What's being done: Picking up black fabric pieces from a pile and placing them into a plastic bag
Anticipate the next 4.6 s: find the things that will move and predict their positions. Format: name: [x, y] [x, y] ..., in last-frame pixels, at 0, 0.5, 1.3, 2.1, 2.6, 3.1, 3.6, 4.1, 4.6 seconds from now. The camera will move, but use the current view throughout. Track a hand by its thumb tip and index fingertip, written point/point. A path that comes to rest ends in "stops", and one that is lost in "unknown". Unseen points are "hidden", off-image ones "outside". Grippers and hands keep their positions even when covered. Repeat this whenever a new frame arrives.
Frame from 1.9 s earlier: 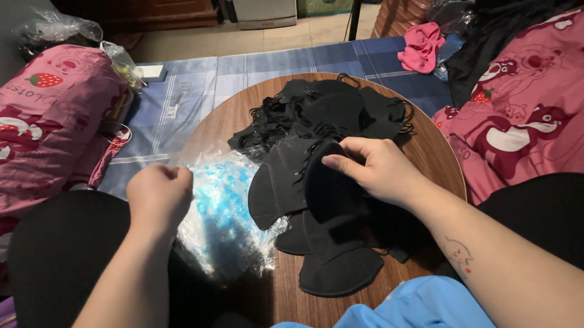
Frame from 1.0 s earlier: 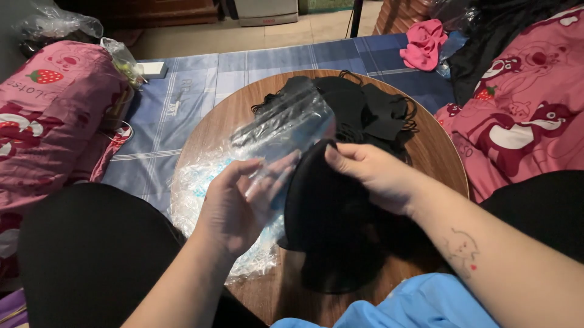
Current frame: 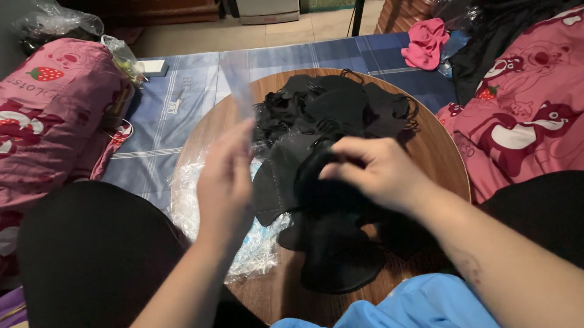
stack of black fabric masks: [330, 182] [332, 201] [340, 194] [321, 175] [321, 162] [328, 172] [317, 189] [265, 143] [332, 152]
clear plastic bag: [239, 100] [310, 149] [313, 144] [306, 145] [326, 155] [334, 167] [335, 182] [282, 129] [339, 143]
left hand: [236, 144]/[245, 124] [302, 179]/[306, 162] [309, 182]/[309, 148] [320, 186]/[318, 155] [359, 205]/[356, 168] [288, 167]/[289, 157] [301, 173]/[295, 196] [251, 148]/[265, 159] [321, 175]/[312, 197]
right hand: [325, 161]/[324, 162] [314, 182]/[308, 171] [333, 151]/[324, 157] [325, 161]/[326, 152] [339, 160]/[330, 153] [332, 156]/[336, 147] [321, 176]/[322, 168] [370, 103]/[345, 143] [351, 130]/[343, 134]

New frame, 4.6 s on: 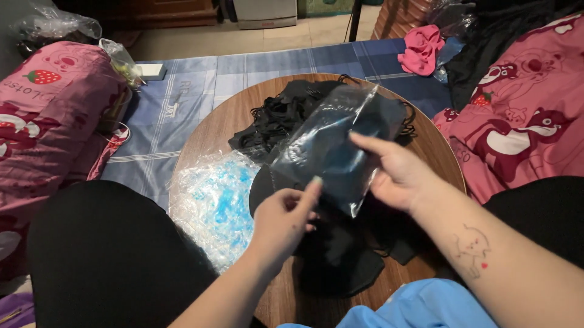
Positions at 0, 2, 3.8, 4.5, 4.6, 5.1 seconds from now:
left hand: [320, 180]/[311, 202] [318, 205]/[333, 221] [316, 206]/[328, 219] [314, 198]/[315, 210] [312, 196]/[315, 208] [291, 155]/[310, 185]

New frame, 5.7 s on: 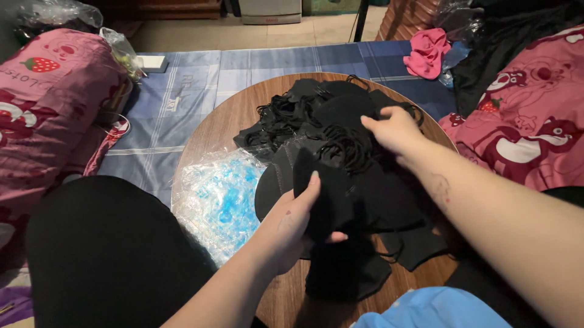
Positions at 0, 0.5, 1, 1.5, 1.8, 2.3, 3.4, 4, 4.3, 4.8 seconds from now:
black fabric mask: [321, 191] [317, 179] [299, 168] hidden hidden hidden hidden hidden hidden hidden
black fabric mask: [347, 111] [384, 85] [334, 182] [333, 188] [333, 189] [311, 176] [282, 166] [303, 169] hidden hidden
black fabric mask: [383, 196] [383, 196] [383, 196] [383, 196] [383, 196] [383, 196] [317, 167] [345, 183] [339, 193] [336, 194]
left hand: [318, 171]/[342, 188] [311, 165]/[335, 176] [317, 162]/[342, 178] [329, 169]/[342, 185] [329, 172]/[340, 188] [299, 158]/[312, 176] [290, 154]/[321, 173] [324, 168]/[344, 185] [330, 172]/[349, 185] [340, 181]/[345, 197]
right hand: [362, 117]/[378, 111] [402, 74]/[410, 76] [343, 163]/[339, 150] [338, 168]/[330, 154] [336, 171]/[332, 159] [362, 180]/[371, 175] [318, 201]/[311, 192] [353, 149]/[348, 139] [336, 163]/[332, 154] [334, 165]/[330, 157]

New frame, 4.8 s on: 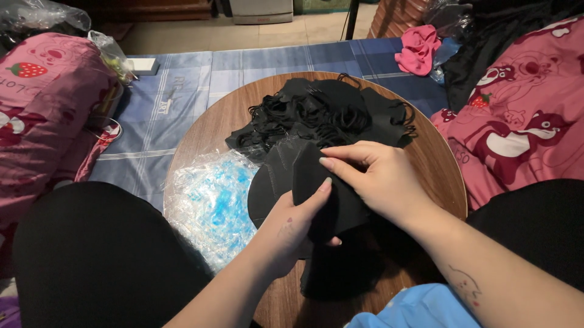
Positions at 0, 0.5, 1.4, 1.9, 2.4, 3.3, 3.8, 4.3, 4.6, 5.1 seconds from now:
black fabric mask: [328, 191] [324, 202] [292, 173] [291, 174] [278, 171] [295, 176] hidden hidden hidden hidden
black fabric mask: hidden hidden [379, 188] [382, 185] [369, 191] [368, 170] [338, 185] [330, 193] [330, 194] [326, 207]
left hand: [332, 179]/[338, 194] [336, 188]/[340, 205] [283, 157]/[295, 180] [281, 159]/[292, 178] [266, 157]/[286, 166] [286, 154]/[294, 173] [318, 162]/[346, 202] [333, 174]/[343, 201] [333, 180]/[347, 197] [338, 197]/[347, 210]
right hand: [327, 162]/[322, 155] [313, 181]/[301, 157] [379, 179]/[389, 161] [392, 175]/[401, 166] [388, 182]/[407, 199] [364, 148]/[371, 138] [336, 154]/[334, 144] [331, 164]/[326, 151] [332, 166]/[325, 155] [310, 191]/[299, 169]

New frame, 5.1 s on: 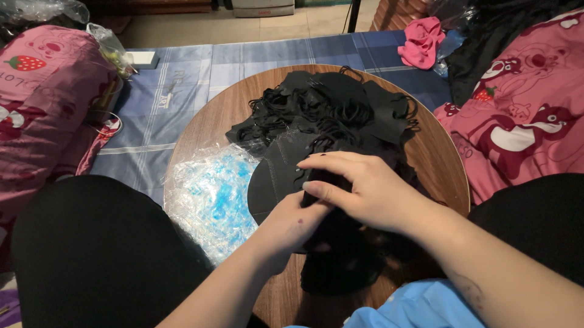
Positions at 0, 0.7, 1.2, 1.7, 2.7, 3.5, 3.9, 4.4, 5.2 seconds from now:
black fabric mask: [327, 202] [296, 178] [293, 177] [303, 182] hidden hidden hidden hidden hidden
black fabric mask: hidden [367, 182] [371, 168] [384, 114] [327, 188] [324, 198] [321, 196] [289, 173] [269, 164]
black fabric mask: hidden hidden hidden [370, 190] [370, 190] [370, 190] [370, 190] [370, 190] [306, 182]
left hand: [339, 192]/[348, 205] [283, 145]/[292, 176] [283, 147]/[292, 174] [293, 156]/[322, 172] [329, 172]/[340, 190] [327, 187]/[320, 202] [319, 178]/[318, 202] [274, 140]/[292, 173] [282, 153]/[311, 167]
right hand: [311, 186]/[299, 163] [356, 153]/[355, 144] [379, 135]/[379, 132] [410, 93]/[410, 94] [330, 158]/[323, 151] [309, 177]/[300, 149] [313, 178]/[304, 141] [367, 149]/[379, 147] [323, 162]/[318, 151]

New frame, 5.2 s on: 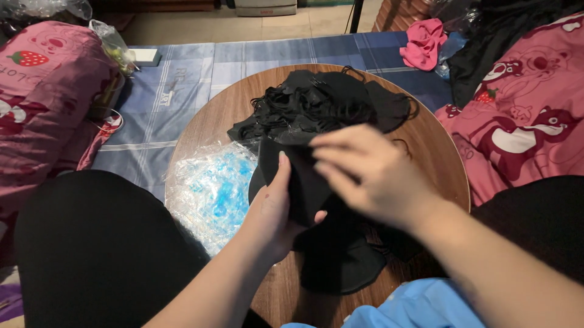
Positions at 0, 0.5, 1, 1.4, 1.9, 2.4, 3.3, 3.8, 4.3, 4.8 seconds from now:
black fabric mask: [308, 180] [307, 153] [342, 173] [331, 189] [330, 190] [320, 187] [319, 186] [318, 187] [317, 193] [311, 176]
left hand: [284, 151]/[313, 166] [298, 150]/[324, 160] [329, 166]/[350, 187] [334, 168]/[349, 192] [334, 177]/[342, 192] [323, 187]/[321, 194] [319, 190]/[314, 196] [317, 191]/[314, 199] [318, 190]/[314, 206] [297, 149]/[305, 187]
right hand: [326, 161]/[321, 150] [326, 164]/[324, 162] [351, 140]/[348, 131] [333, 161]/[326, 152] [333, 163]/[327, 156] [317, 162]/[317, 138] [311, 167]/[312, 146] [311, 169]/[310, 149] [308, 166]/[301, 143] [334, 172]/[331, 148]

